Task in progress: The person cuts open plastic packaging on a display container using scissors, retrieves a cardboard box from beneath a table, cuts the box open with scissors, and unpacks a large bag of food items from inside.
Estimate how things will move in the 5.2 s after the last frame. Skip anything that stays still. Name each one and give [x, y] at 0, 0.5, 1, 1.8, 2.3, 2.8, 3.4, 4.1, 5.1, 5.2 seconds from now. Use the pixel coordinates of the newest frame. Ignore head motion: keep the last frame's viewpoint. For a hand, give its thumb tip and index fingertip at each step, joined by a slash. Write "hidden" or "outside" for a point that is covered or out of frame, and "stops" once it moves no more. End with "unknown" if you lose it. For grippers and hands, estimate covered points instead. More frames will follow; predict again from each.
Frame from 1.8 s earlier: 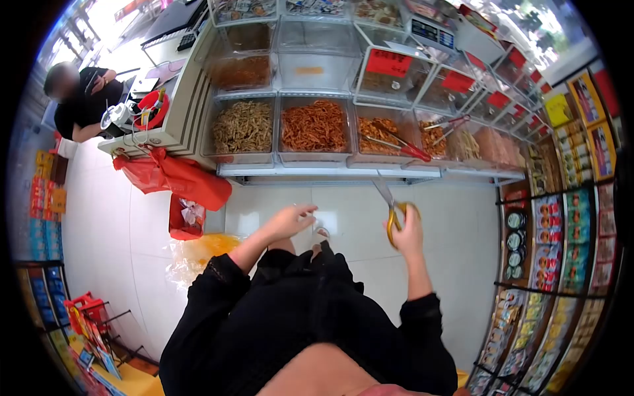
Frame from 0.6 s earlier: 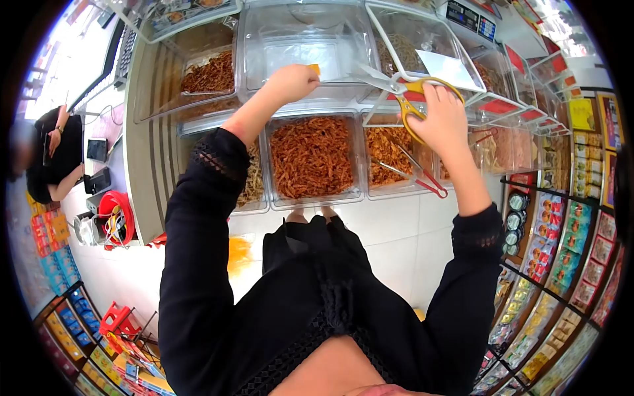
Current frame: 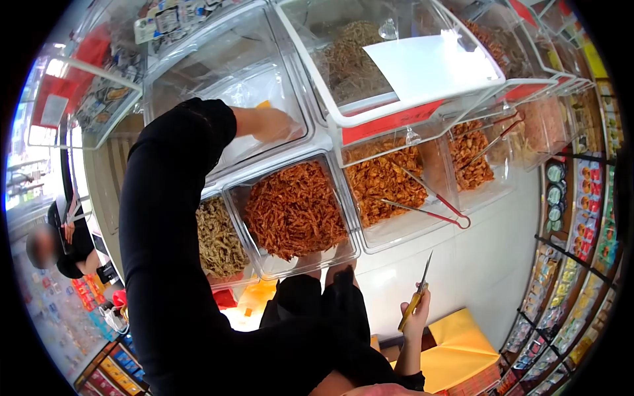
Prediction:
gold-handled scissors: [419, 293] [420, 276] [416, 264] [413, 266] [414, 274] [417, 283] [408, 285] [404, 291] [395, 278] [394, 278]
clear plastic liner bag with orange tape: [243, 84] [237, 88] [248, 109] [240, 108] [241, 108] [234, 106] [222, 109] [221, 116] [238, 106] [238, 106]
left hand: [281, 133]/[291, 131] [286, 139]/[303, 140] [274, 91]/[285, 80] [234, 102]/[242, 84] [237, 105]/[218, 107] [210, 155]/[217, 141] [155, 184]/[162, 180] [177, 131]/[196, 125] [221, 110]/[218, 109] [221, 109]/[218, 107]
right hand: [398, 303]/[421, 285] [404, 286]/[416, 269] [400, 274]/[410, 258] [399, 278]/[408, 258] [407, 276]/[406, 266] [407, 286]/[409, 275] [398, 294]/[402, 274] [395, 299]/[399, 281] [383, 287]/[389, 272] [383, 288]/[389, 272]

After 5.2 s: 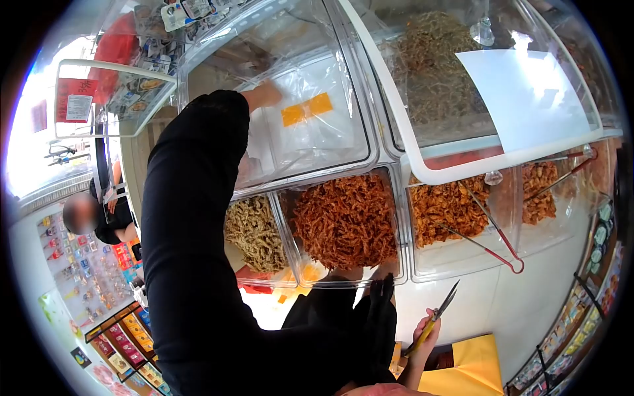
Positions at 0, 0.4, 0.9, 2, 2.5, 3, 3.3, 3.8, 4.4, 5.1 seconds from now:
gold-handled scissors: [433, 319] [435, 323] [440, 329] [428, 291] [395, 218] [394, 239] [393, 242] [392, 231] [367, 224] [362, 219]
clear plastic liner bag with orange tape: [292, 99] [288, 100] [288, 100] [231, 153] [226, 157] [225, 160] [225, 159] [229, 161] [223, 167] [237, 155]
left hand: [274, 100]/[271, 96] [295, 163]/[296, 163] [313, 156]/[307, 152] [314, 212]/[316, 191] [306, 202]/[311, 192] [305, 211]/[312, 201] [306, 212]/[311, 201] [305, 211]/[307, 200] [298, 218]/[303, 207] [303, 204]/[304, 191]
right hand: [419, 326]/[430, 310] [420, 329]/[430, 312] [427, 333]/[437, 317] [449, 316]/[482, 290] [424, 253]/[431, 181] [417, 271]/[440, 228] [408, 282]/[443, 230] [404, 265]/[436, 216] [384, 256]/[410, 210] [389, 249]/[406, 203]

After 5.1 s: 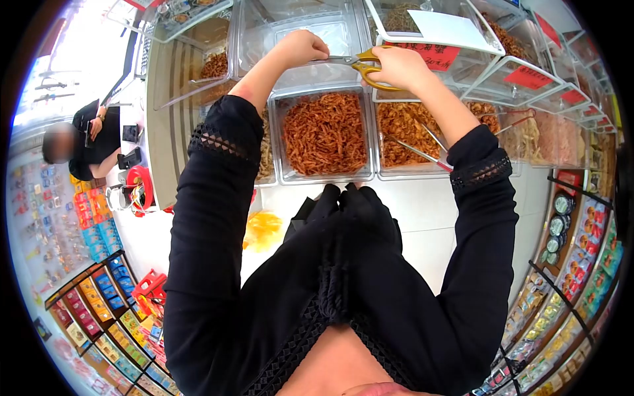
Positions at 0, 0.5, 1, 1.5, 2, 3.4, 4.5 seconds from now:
gold-handled scissors: [357, 62] [347, 62] [322, 59] [321, 57] [312, 58] [294, 98] [264, 92]
clear plastic liner bag with orange tape: [297, 25] [303, 25] [309, 27] [302, 36] [298, 38] [274, 34] [291, 31]
left hand: [324, 56]/[324, 53] [323, 53]/[322, 51] [316, 48]/[315, 46] [279, 64]/[277, 53] [275, 62]/[273, 59] [234, 92]/[240, 88] [242, 94]/[250, 86]
right hand: [371, 77]/[379, 60] [357, 78]/[369, 59] [334, 75]/[343, 55] [334, 71]/[341, 53] [327, 67]/[330, 49] [302, 86]/[300, 124] [278, 82]/[262, 114]

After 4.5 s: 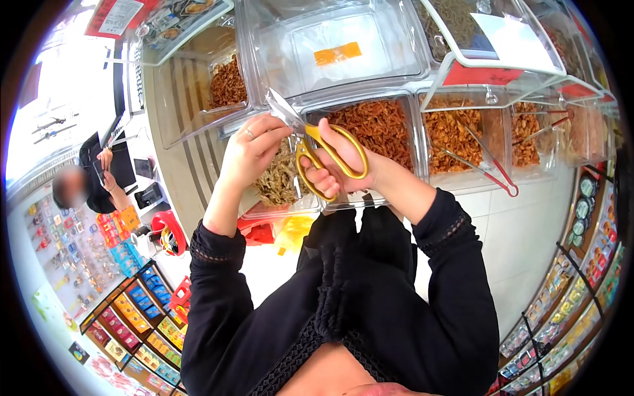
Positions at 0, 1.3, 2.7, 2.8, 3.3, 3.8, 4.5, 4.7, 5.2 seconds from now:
gold-handled scissors: [308, 136] [280, 132] [251, 62] [252, 59] [254, 26] [259, 21] [272, 26] [358, 83] [412, 178]
clear plastic liner bag with orange tape: [332, 45] [335, 47] [319, 43] [320, 43] [325, 33] [329, 27] [331, 31] [325, 29] [321, 47]
left hand: [278, 139]/[288, 130] [251, 87]/[253, 92] [233, 83]/[237, 83] [233, 84]/[236, 83] [230, 79]/[233, 78] outside/[226, 2] outside outside [377, 46]/[383, 27]
right hand: [324, 120]/[312, 168] [283, 114]/[277, 152] [249, 34]/[244, 74] [248, 28]/[244, 69] [245, 2]/[247, 37] outside/[254, 34] [272, 2]/[262, 42] [348, 97]/[346, 114] [415, 187]/[394, 193]

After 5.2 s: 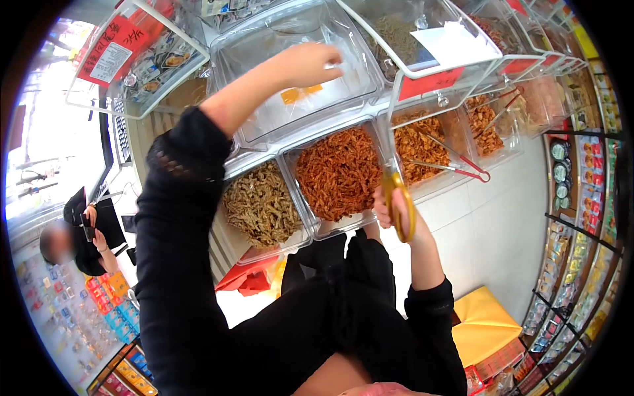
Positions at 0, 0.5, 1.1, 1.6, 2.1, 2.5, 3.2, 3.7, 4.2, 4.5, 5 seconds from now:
gold-handled scissors: [390, 180] [349, 182] [338, 161] [335, 152] [340, 149] [343, 143] [373, 143] [396, 128] [394, 121] [387, 125] [383, 153]
clear plastic liner bag with orange tape: [295, 87] [310, 105] [318, 117] [319, 114] [324, 116] [320, 114] [320, 82] [329, 64] [340, 62] [344, 66] [326, 77]
left hand: [340, 78]/[342, 62] [352, 105]/[342, 98] [360, 90]/[347, 88] [353, 89]/[340, 85] [357, 94]/[344, 91] [352, 94]/[338, 89] [380, 97]/[363, 100] [380, 93]/[368, 102] [376, 99]/[371, 111] [380, 121]/[377, 133] [353, 141]/[344, 144]
right hand: [395, 186]/[378, 197] [361, 190]/[336, 203] [353, 166]/[318, 180] [349, 159]/[311, 167] [353, 157]/[314, 161] [355, 153]/[320, 156] [393, 148]/[357, 161] [415, 124]/[391, 152] [409, 117]/[394, 147] [401, 123]/[387, 155] [392, 156]/[384, 180]

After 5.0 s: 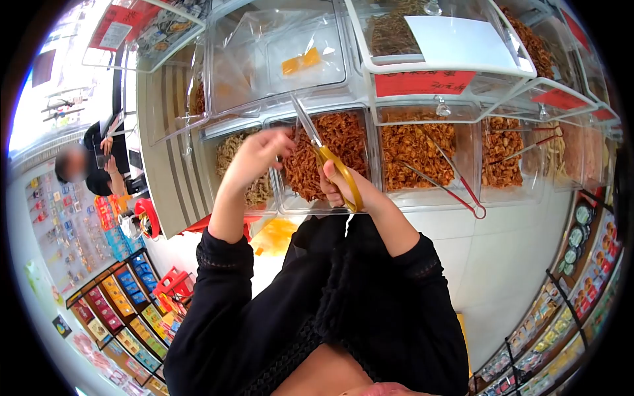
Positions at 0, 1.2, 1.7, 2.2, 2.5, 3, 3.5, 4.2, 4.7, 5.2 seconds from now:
gold-handled scissors: [325, 153] [350, 133] [352, 137] [337, 128] [322, 123] [308, 115] [299, 119] [299, 157] [292, 160] [284, 153]
clear plastic liner bag with orange tape: [279, 61] [296, 66] [299, 65] [295, 66] [295, 63] [294, 61] [293, 58] [260, 69] [246, 79] [232, 92]
left hand: [289, 135]/[291, 133] [327, 38]/[320, 40] [330, 40]/[318, 40] [306, 40]/[302, 39] [295, 47]/[292, 47] [288, 47]/[286, 47] [276, 64]/[270, 58] [262, 119]/[248, 103] [263, 139]/[249, 119] [254, 159]/[260, 141]
right hand: [329, 161]/[323, 181] [378, 134]/[340, 166] [373, 140]/[340, 166] [357, 123]/[330, 158] [343, 116]/[320, 155] [327, 107]/[303, 145] [309, 120]/[293, 151] [311, 155]/[306, 185] [301, 157]/[305, 186] [288, 149]/[304, 177]

